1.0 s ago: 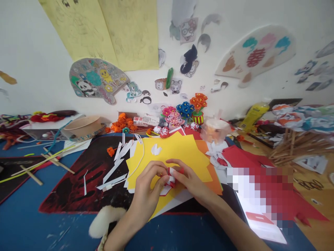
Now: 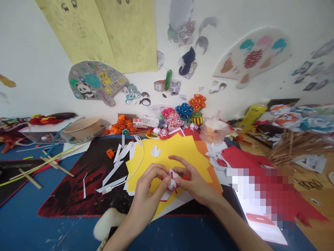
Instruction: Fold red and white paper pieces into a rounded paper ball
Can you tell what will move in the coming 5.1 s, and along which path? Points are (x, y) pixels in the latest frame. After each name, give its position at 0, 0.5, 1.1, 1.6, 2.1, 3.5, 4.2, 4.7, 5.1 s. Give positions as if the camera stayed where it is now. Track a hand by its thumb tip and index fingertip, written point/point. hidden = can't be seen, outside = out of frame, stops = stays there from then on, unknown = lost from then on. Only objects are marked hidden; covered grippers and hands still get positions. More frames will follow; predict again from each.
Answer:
red and white folded paper ball: (173, 180) (174, 174) (172, 175) (172, 177) (165, 168) (175, 176) stops
left hand: (169, 177)/(168, 184) (171, 180)/(168, 181) (170, 179)/(168, 185) (172, 181)/(169, 186) (161, 171)/(162, 177) (167, 176)/(167, 182) (169, 176)/(168, 183) (174, 182)/(170, 182) (173, 183)/(172, 184)
right hand: (173, 182)/(169, 159) (175, 173)/(174, 155) (173, 171)/(169, 162) (171, 180)/(165, 167) (168, 182)/(179, 173) (170, 181)/(166, 166) (174, 182)/(170, 167) stops

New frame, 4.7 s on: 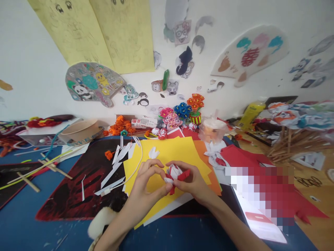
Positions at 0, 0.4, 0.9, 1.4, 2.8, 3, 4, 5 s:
red and white folded paper ball: (176, 175) (176, 176) (176, 178) (176, 180) (166, 168) stops
left hand: (172, 183)/(168, 182) (171, 184)/(170, 185) (173, 183)/(171, 187) (174, 183)/(170, 183) (168, 180)/(173, 176) (167, 181)/(174, 175) (167, 178)/(171, 176) (165, 178)/(166, 181)
right hand: (172, 183)/(167, 167) (172, 184)/(167, 167) (172, 185)/(167, 169) (174, 191)/(166, 164) (171, 177)/(170, 176) (172, 176)/(169, 178) (176, 173)/(171, 171) (171, 173)/(169, 177)

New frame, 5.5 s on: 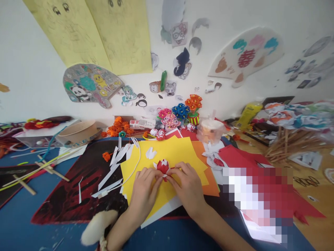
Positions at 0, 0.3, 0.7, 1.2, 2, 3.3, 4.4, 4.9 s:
red and white folded paper ball: (163, 168) (163, 168) (163, 169) (164, 174) (161, 172) (168, 184) (170, 187) (167, 173)
left hand: (160, 177)/(163, 179) (161, 177)/(163, 180) (162, 177)/(163, 180) (168, 187)/(166, 185) (163, 174)/(161, 183) (160, 176)/(160, 182) (164, 176)/(165, 182) (159, 177)/(162, 179)
right hand: (168, 174)/(168, 176) (167, 176)/(167, 177) (168, 175)/(167, 177) (169, 181)/(170, 185) (167, 179)/(163, 179) (162, 199)/(158, 178) (166, 201)/(164, 194) (166, 182)/(162, 164)

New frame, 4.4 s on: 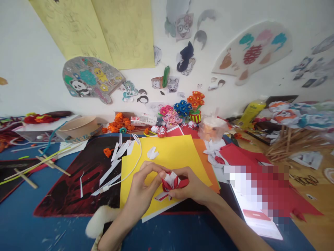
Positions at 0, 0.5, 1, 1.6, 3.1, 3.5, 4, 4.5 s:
red and white folded paper ball: (172, 183) (168, 170) (173, 171) (173, 166) (165, 165) (165, 167) (165, 167) (165, 163)
left hand: (166, 172)/(166, 178) (161, 173)/(164, 175) (169, 178)/(170, 181) (170, 182)/(168, 177) (161, 177)/(173, 169) (160, 176)/(172, 170) (161, 176)/(172, 171) (162, 177)/(172, 169)
right hand: (167, 197)/(166, 189) (168, 178)/(164, 160) (168, 181)/(167, 158) (178, 159)/(165, 166) (172, 169)/(167, 169) (171, 170)/(169, 172) (171, 171)/(170, 174) (174, 171)/(170, 174)

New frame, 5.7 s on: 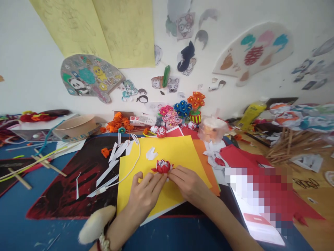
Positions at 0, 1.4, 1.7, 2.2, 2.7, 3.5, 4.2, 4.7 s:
red and white folded paper ball: (163, 167) (166, 167) (166, 170) (165, 173) (169, 176) (173, 180) (172, 180) (173, 173)
left hand: (160, 181)/(167, 176) (166, 172)/(165, 175) (164, 171)/(164, 180) (165, 173)/(163, 181) (162, 172)/(162, 180) (166, 173)/(163, 178) (161, 171)/(160, 176) (159, 175)/(159, 173)
right hand: (174, 177)/(167, 181) (168, 175)/(167, 177) (168, 178)/(165, 181) (169, 180)/(165, 181) (172, 180)/(162, 172) (176, 186)/(166, 172) (173, 198)/(166, 169) (175, 186)/(170, 157)

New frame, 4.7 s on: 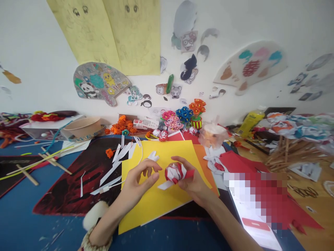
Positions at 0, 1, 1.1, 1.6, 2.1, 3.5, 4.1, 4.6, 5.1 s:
red and white folded paper ball: (175, 174) (173, 173) (173, 173) (176, 175) (175, 183) (174, 168) (169, 166) (167, 164) (168, 168)
left hand: (162, 175)/(162, 174) (167, 172)/(163, 180) (167, 172)/(164, 180) (168, 174)/(164, 181) (172, 181)/(167, 186) (167, 174)/(166, 172) (161, 172)/(164, 164) (162, 172)/(164, 167) (166, 174)/(165, 170)
right hand: (177, 185)/(172, 159) (173, 186)/(170, 159) (176, 184)/(167, 165) (179, 187)/(169, 166) (175, 175)/(164, 171) (180, 162)/(165, 163) (178, 165)/(172, 163) (170, 175)/(171, 158) (170, 171)/(169, 163)

